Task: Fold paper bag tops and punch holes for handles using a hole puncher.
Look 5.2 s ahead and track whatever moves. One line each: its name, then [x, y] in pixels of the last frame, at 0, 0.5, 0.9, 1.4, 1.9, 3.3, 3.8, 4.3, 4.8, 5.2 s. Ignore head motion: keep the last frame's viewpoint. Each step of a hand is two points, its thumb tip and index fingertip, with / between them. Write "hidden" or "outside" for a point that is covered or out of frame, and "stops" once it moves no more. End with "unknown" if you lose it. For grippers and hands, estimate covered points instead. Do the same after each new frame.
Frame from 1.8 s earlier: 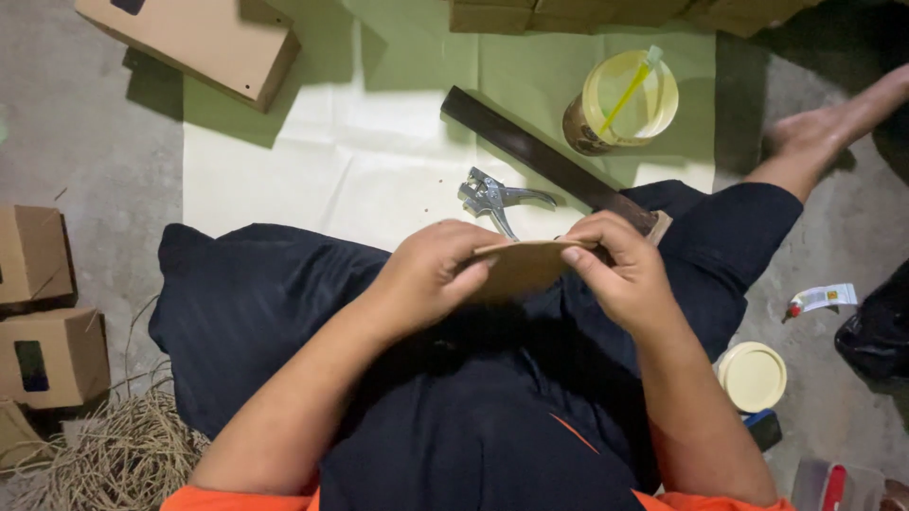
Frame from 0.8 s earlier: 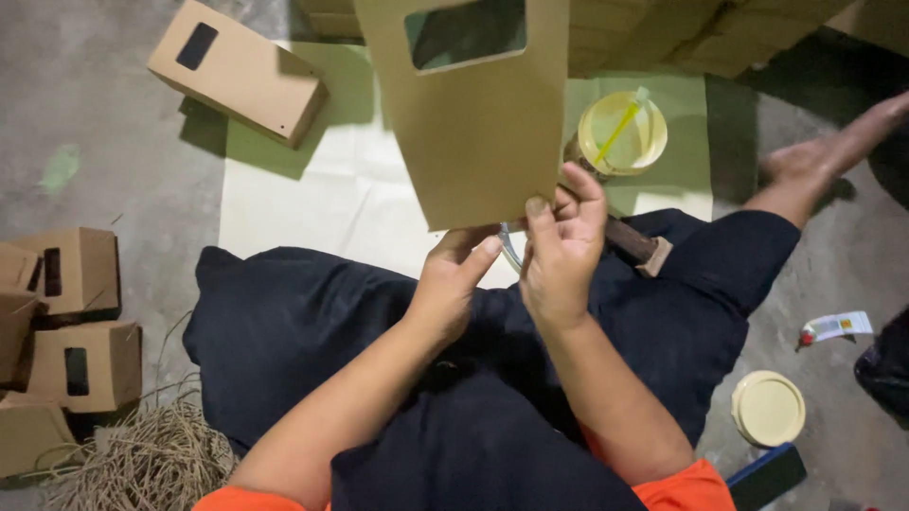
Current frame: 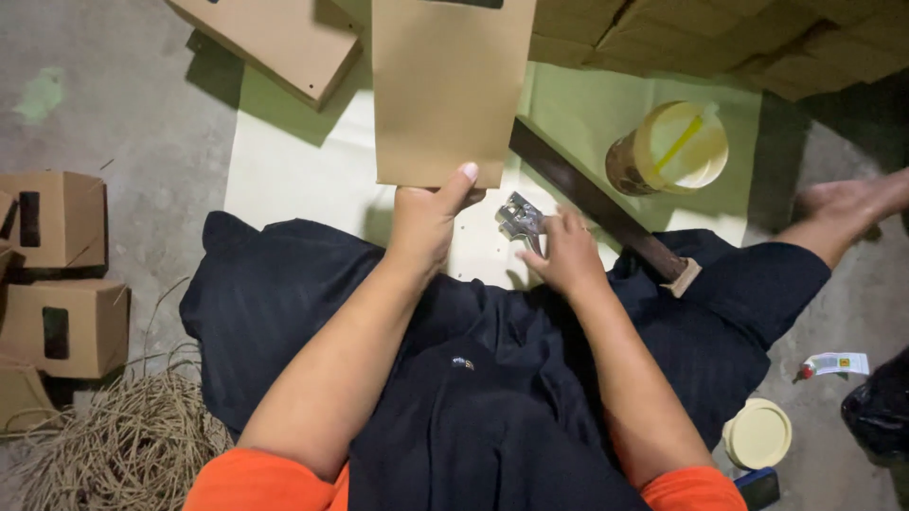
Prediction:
brown paper bag with window: [447, 74] [406, 80] [408, 88] [413, 89] [430, 92] [427, 90] [427, 92] [437, 98] [456, 101] [400, 80]
metal hole puncher: [527, 223] [524, 215] [500, 219] [502, 219] [510, 211] [513, 209] [512, 213] [510, 214] [508, 216] [537, 208]
left hand: [476, 165]/[463, 158] [463, 157]/[445, 146] [469, 158]/[442, 134] [474, 160]/[447, 141] [485, 177]/[466, 160] [492, 176]/[474, 151] [491, 176]/[468, 152] [493, 181]/[469, 162] [497, 181]/[477, 176] [455, 150]/[439, 154]
right hand: [520, 254]/[544, 231] [516, 239]/[512, 230] [484, 266]/[478, 232] [484, 266]/[479, 237] [485, 258]/[481, 231] [480, 257]/[480, 231] [485, 254]/[491, 241] [480, 248]/[484, 216] [482, 255]/[485, 220] [529, 240]/[555, 201]

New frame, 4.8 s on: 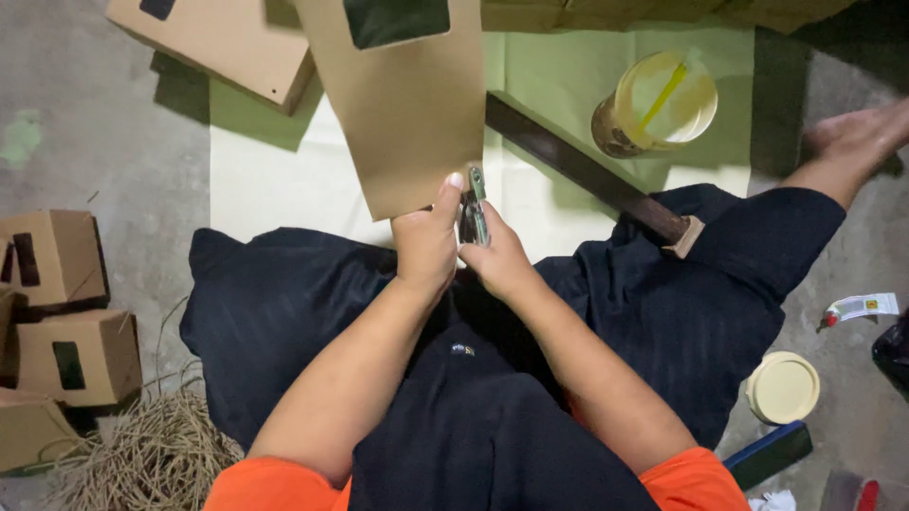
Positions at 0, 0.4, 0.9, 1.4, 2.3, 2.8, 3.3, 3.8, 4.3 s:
brown paper bag with window: [405, 97] [343, 85] [457, 100] [505, 97] [438, 84] [277, 72] [301, 65] [334, 70] [420, 78]
metal hole puncher: [474, 209] [509, 194] [512, 202] [512, 202] [512, 202] [512, 202] [512, 202] [512, 202] [495, 210]
dark wooden stick: [587, 169] [587, 169] [587, 169] [587, 169] [587, 169] [582, 182] [908, 286] [799, 270] [793, 266]
left hand: [459, 174]/[441, 170] [410, 148]/[398, 154] [487, 181]/[471, 175] [477, 184]/[470, 177] [446, 181]/[435, 164] [377, 145]/[354, 127] [389, 146]/[371, 129] [385, 154]/[373, 146] [417, 171]/[410, 158]
right hand: [461, 249]/[461, 212] [512, 225]/[535, 182] [498, 186]/[492, 185] [515, 186]/[520, 180] [559, 186]/[563, 163] [628, 218]/[633, 176] outside [778, 303]/[810, 308] [518, 248]/[545, 228]

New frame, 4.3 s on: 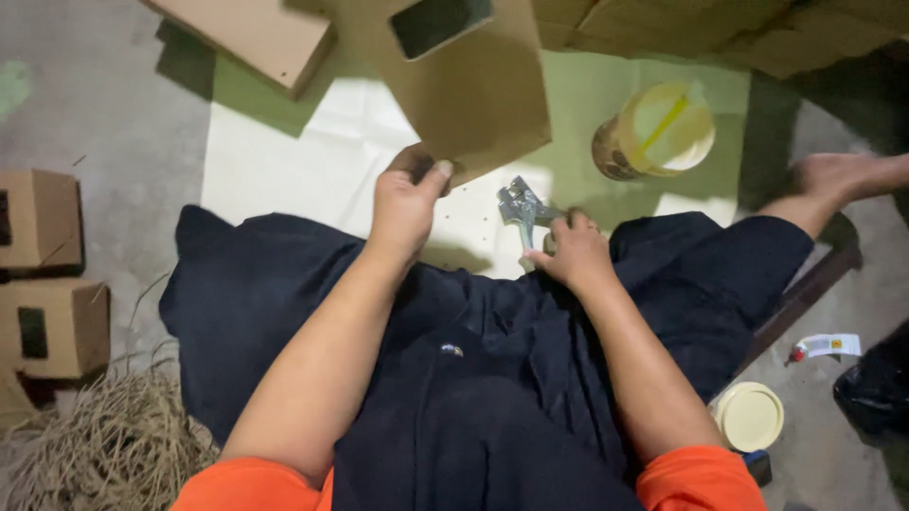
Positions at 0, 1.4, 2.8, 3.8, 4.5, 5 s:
brown paper bag with window: [462, 74] [487, 99] [499, 105] [517, 107] [519, 109] [517, 117]
metal hole puncher: [525, 210] [512, 224] [495, 224] [491, 228] [498, 233] [497, 240]
left hand: [447, 165]/[441, 151] [470, 167]/[461, 146] [474, 180]/[457, 141] [475, 184]/[464, 141] [476, 191]/[461, 150] [478, 199]/[467, 161]
right hand: [528, 253]/[556, 237] [510, 270]/[506, 245] [504, 267]/[501, 256] [510, 273]/[500, 255] [498, 273]/[503, 261] [478, 274]/[481, 258]

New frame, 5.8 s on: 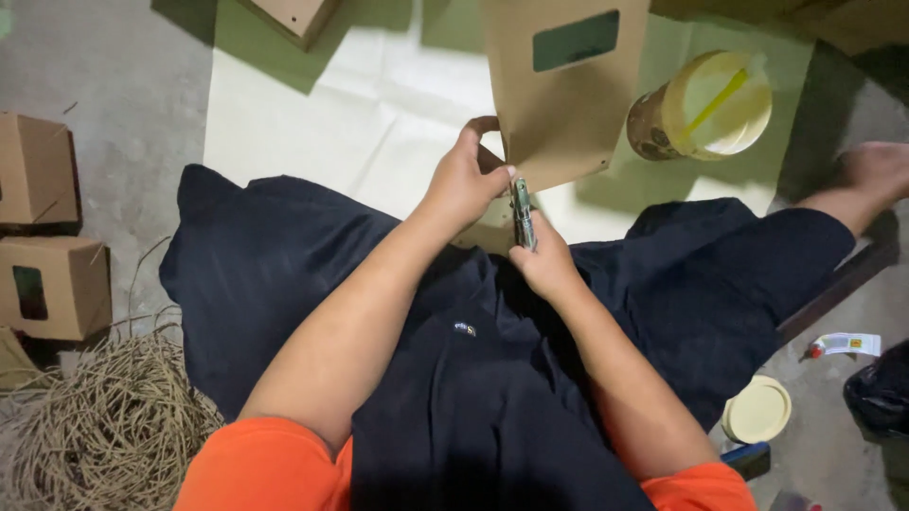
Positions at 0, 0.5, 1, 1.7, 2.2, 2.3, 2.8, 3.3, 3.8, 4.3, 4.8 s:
brown paper bag with window: [564, 78] [511, 47] [641, 169] [667, 158] [616, 163] [605, 164] [554, 5] outside outside stops
metal hole puncher: [523, 216] [568, 177] hidden hidden [574, 186] stops
left hand: [508, 171]/[494, 123] [476, 141]/[457, 92] [514, 216]/[543, 169] [520, 166]/[534, 162] [479, 154]/[487, 166] [471, 140]/[481, 156] [437, 126]/[368, 84] [400, 123]/[257, 54] [381, 97]/[268, 34] [433, 121]/[353, 54] [461, 156]/[438, 94]
right hand: [513, 247]/[518, 229] [557, 210]/[594, 174] [770, 164]/[761, 102] [743, 201]/[784, 163] [699, 210]/[728, 181] [699, 202]/[712, 189] [611, 126]/[601, 117] outside outside outside [617, 231]/[665, 221]

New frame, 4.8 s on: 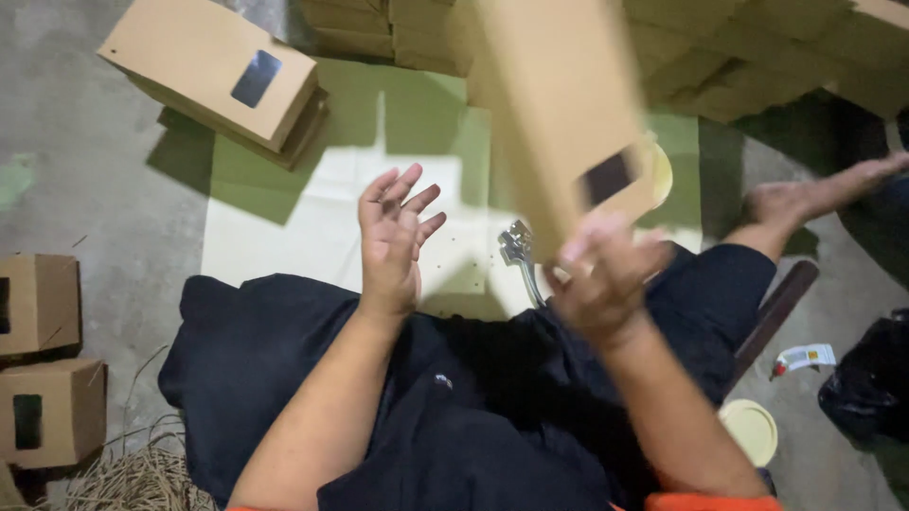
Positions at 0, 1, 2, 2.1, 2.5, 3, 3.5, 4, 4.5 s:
brown paper bag with window: [561, 114] [536, 265] [527, 282] [527, 283] [513, 273] [472, 250] [488, 256] [499, 270] [570, 297]
left hand: [411, 217]/[388, 174] [487, 244]/[473, 232] [496, 244]/[492, 247] [500, 242]/[497, 243] [469, 224]/[471, 219] [416, 197]/[414, 194] [428, 206]/[426, 203] [442, 219]/[437, 216] [545, 286]/[555, 276]
right hand: [553, 262]/[586, 248] [587, 246]/[598, 248] [572, 247]/[575, 237] [575, 245]/[576, 237] [581, 248]/[573, 219] [512, 333]/[530, 271] [533, 309]/[551, 293] [555, 290]/[571, 279] [623, 241]/[618, 252]

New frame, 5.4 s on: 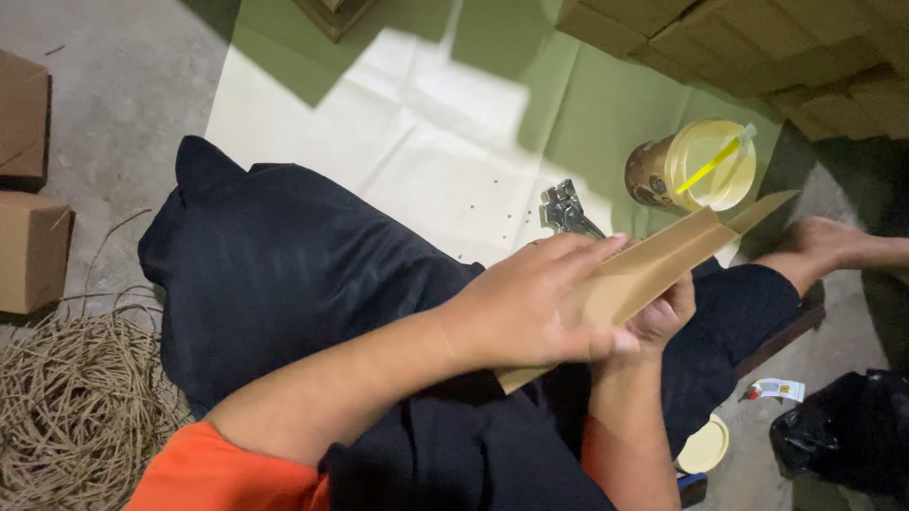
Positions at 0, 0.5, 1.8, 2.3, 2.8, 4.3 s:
brown paper bag with window: [642, 281] [636, 259] [611, 278] [594, 302] [572, 293] [564, 300]
left hand: [622, 346]/[626, 234] [608, 316]/[604, 234] [607, 233]/[608, 238] [619, 265]/[599, 276] [577, 256]/[591, 254] [588, 251]/[609, 243]
right hand: [686, 256]/[657, 259] [688, 249]/[672, 252] [673, 266]/[675, 242] [640, 284]/[640, 265] [619, 280]/[623, 261] [622, 269]/[610, 249]

